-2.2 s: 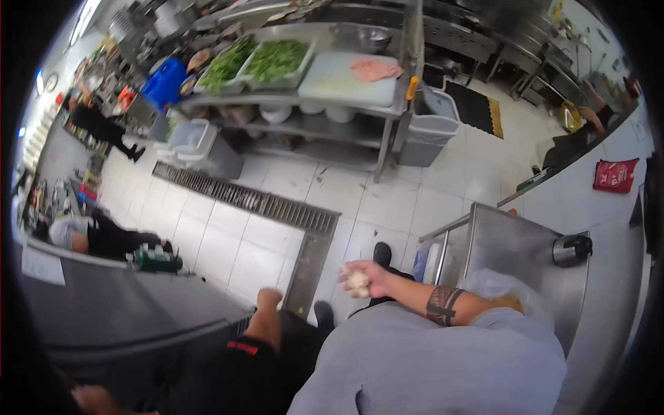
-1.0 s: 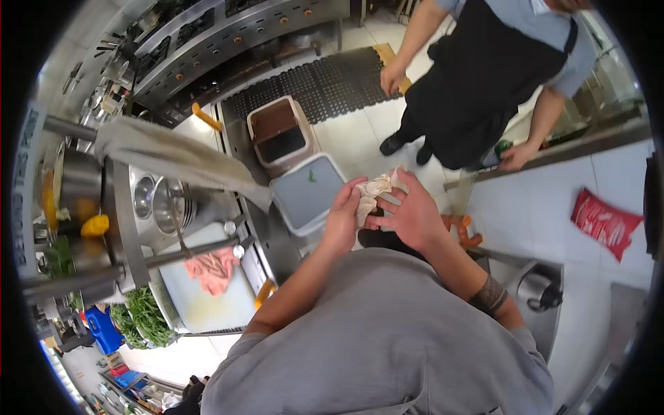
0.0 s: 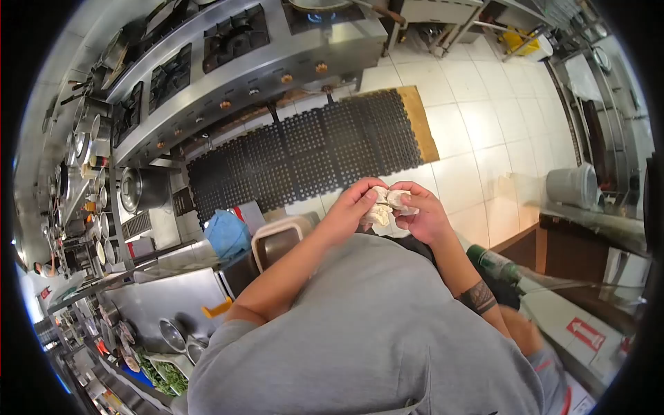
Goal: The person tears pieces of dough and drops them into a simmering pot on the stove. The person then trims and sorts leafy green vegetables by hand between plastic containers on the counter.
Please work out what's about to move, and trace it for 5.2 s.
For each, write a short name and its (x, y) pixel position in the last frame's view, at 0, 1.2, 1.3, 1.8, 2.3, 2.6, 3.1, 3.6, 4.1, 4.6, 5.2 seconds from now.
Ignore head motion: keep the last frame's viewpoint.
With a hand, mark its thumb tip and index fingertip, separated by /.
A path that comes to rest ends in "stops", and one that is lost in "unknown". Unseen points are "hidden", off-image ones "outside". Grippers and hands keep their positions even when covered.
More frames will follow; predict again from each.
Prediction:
pale dough pieces: (387, 207) (313, 26) (316, 18) (324, 23) (325, 14) outside outside outside outside hidden hidden
long metal ladle with wooden handle: hidden outside outside outside outside outside outside outside outside (252, 33) (296, 222)
left hand: (374, 192)/(386, 189) outside outside outside outside outside (297, 100)/(290, 102) (416, 237)/(417, 235) (392, 226)/(392, 227) (436, 227)/(435, 232) (406, 345)/(404, 344)
right hand: (404, 195)/(394, 190) outside outside outside outside outside outside (397, 21)/(398, 17) (269, 21)/(270, 22) (258, 67)/(263, 66) (370, 333)/(358, 337)

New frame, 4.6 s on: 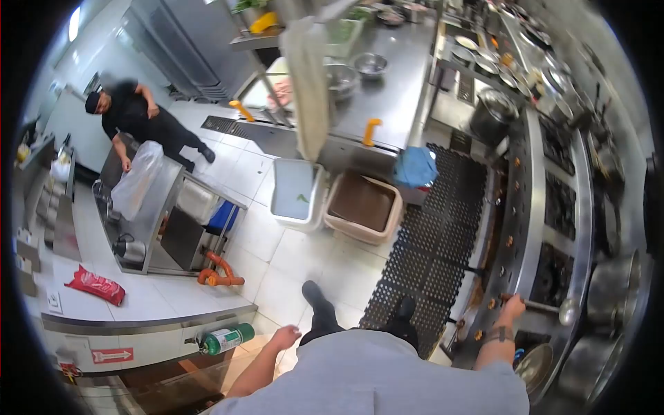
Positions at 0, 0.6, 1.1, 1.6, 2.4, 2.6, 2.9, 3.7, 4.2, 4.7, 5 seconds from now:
long metal ladle with wooden handle: (543, 307) (409, 290) hidden hidden hidden hidden hidden hidden hidden hidden hidden
bunch of leafy green stems: hidden hidden hidden hidden hidden hidden (312, 13) (308, 23) (298, 17) (304, 13) (317, 13)
left hand: (303, 334)/(298, 329) (230, 239)/(231, 237) (189, 149)/(198, 155) (193, 70)/(198, 72) (277, 23)/(280, 23) (302, 13)/(305, 14) (318, 25)/(320, 26) (318, 18)/(321, 19) (316, 20)/(317, 21) (327, 13)/(330, 15) (319, 12)/(326, 11)
right hand: (517, 291)/(516, 295) (266, 230)/(269, 217) (166, 130)/(164, 123) (216, 78)/(221, 77) (330, 22)/(335, 22) (326, 22)/(330, 22) (312, 13)/(314, 12) (307, 21)/(309, 25) (304, 14)/(303, 19) (308, 9)/(313, 13) (321, 11)/(324, 13)

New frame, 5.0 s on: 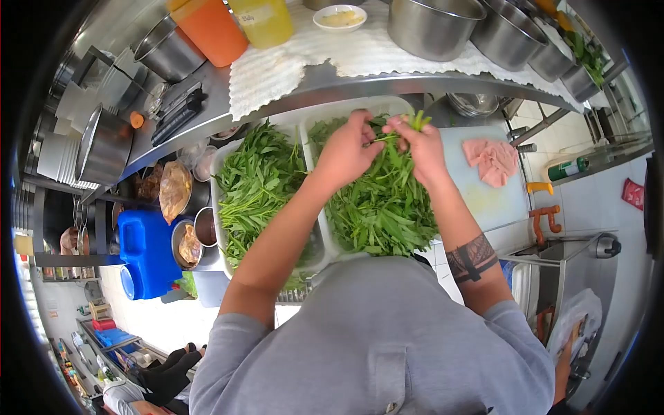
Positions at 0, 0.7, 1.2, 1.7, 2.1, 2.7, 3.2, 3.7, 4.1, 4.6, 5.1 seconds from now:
bunch of leafy green stems: (407, 127) (415, 176) (374, 149) (421, 167) (379, 188) (398, 177) (415, 162) (386, 183) (420, 170) (448, 174) (375, 192)
left hand: (377, 144)/(373, 123) (329, 169)/(332, 166) (360, 138)/(359, 126) (362, 211)/(362, 195) (363, 200)/(365, 183) (352, 207)/(346, 186) (351, 207)/(353, 191) (372, 203)/(368, 183) (361, 218)/(364, 195) (354, 196)/(356, 187) (365, 204)/(371, 195)
right hand: (393, 121)/(389, 120) (405, 186)/(413, 184) (368, 148)/(367, 131) (412, 163)/(417, 162) (387, 204)/(390, 185) (392, 184)/(389, 173) (406, 164)/(407, 154) (386, 195)/(391, 170) (410, 170)/(413, 157) (441, 153)/(453, 151) (362, 211)/(365, 180)

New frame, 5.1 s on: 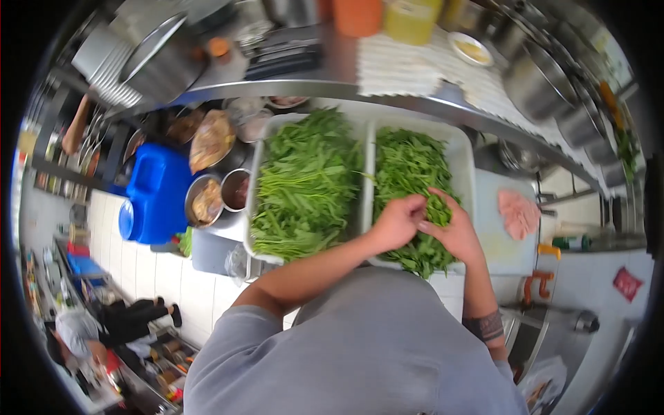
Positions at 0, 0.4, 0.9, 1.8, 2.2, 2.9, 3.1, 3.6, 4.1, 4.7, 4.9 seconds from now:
bunch of leafy green stems: (434, 211) (459, 202) hidden hidden hidden hidden hidden hidden hidden hidden hidden
left hand: (418, 218)/(425, 211) (318, 188)/(306, 163) (318, 213)/(315, 186) (341, 153)/(344, 132) (408, 234)/(409, 194) (407, 245)/(430, 214) (406, 250)/(427, 213) (411, 250)/(427, 213) (413, 214)/(425, 197) (410, 230)/(425, 201) (410, 238)/(422, 212)
right hand: (421, 224)/(430, 197) (457, 207)/(461, 183) (281, 172)/(290, 138) (434, 198)/(434, 180) (426, 233)/(421, 194) (439, 259)/(449, 242) (445, 257)/(456, 253) (455, 257)/(462, 253) (444, 270)/(447, 263) (448, 275)/(446, 262) (458, 252)/(458, 236)

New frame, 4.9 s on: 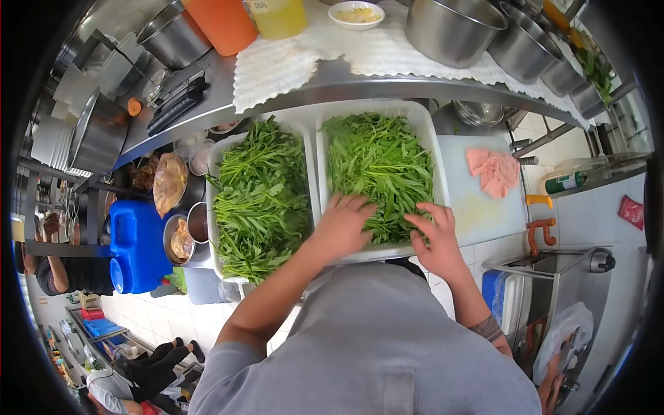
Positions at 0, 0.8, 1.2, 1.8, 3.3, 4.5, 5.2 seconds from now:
bunch of leafy green stems: hidden (411, 161) (415, 177) (401, 189) (449, 217) (450, 229) (450, 224)
left hand: (366, 230)/(372, 200) (366, 203)/(366, 188) (387, 198)/(384, 187) (389, 204)/(385, 201) (376, 231)/(385, 201) (357, 197)/(360, 178) (363, 190)/(360, 171)
right hand: (419, 234)/(413, 217) (410, 165)/(409, 147) (411, 175)/(410, 168) (400, 184)/(399, 182) (442, 217)/(445, 211) (444, 231)/(443, 222) (444, 225)/(443, 213)

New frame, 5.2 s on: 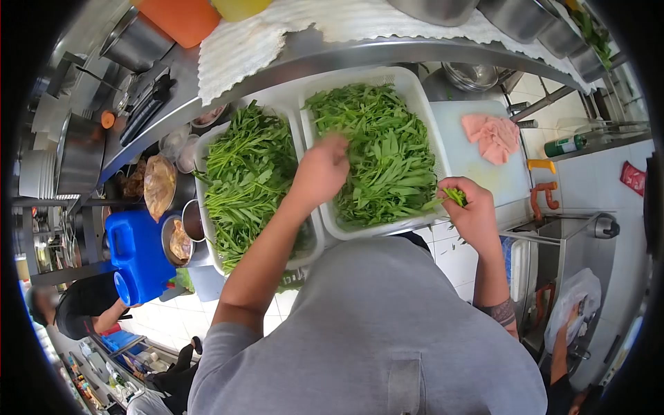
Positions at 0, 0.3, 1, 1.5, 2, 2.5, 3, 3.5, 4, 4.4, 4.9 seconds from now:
bunch of leafy green stems: (452, 196) (402, 192) (406, 188) (383, 192) (380, 202) (407, 199) (381, 207) (387, 196) (404, 188) (387, 182) (400, 196)
left hand: (355, 167)/(350, 148) (372, 188)/(367, 178) (363, 194)/(359, 169) (366, 204)/(365, 178) (364, 217)/(368, 193) (371, 211)/(370, 193) (362, 221)/(364, 206) (370, 209)/(367, 185) (362, 198)/(359, 191) (372, 192)/(359, 172) (366, 204)/(367, 172)
right hand: (445, 197)/(443, 185) (409, 199)/(400, 178) (416, 197)/(415, 170) (395, 208)/(389, 175) (387, 211)/(381, 184) (418, 202)/(411, 171) (393, 215)/(386, 184) (404, 209)/(394, 169) (420, 190)/(407, 159) (395, 196)/(400, 152) (399, 204)/(406, 162)

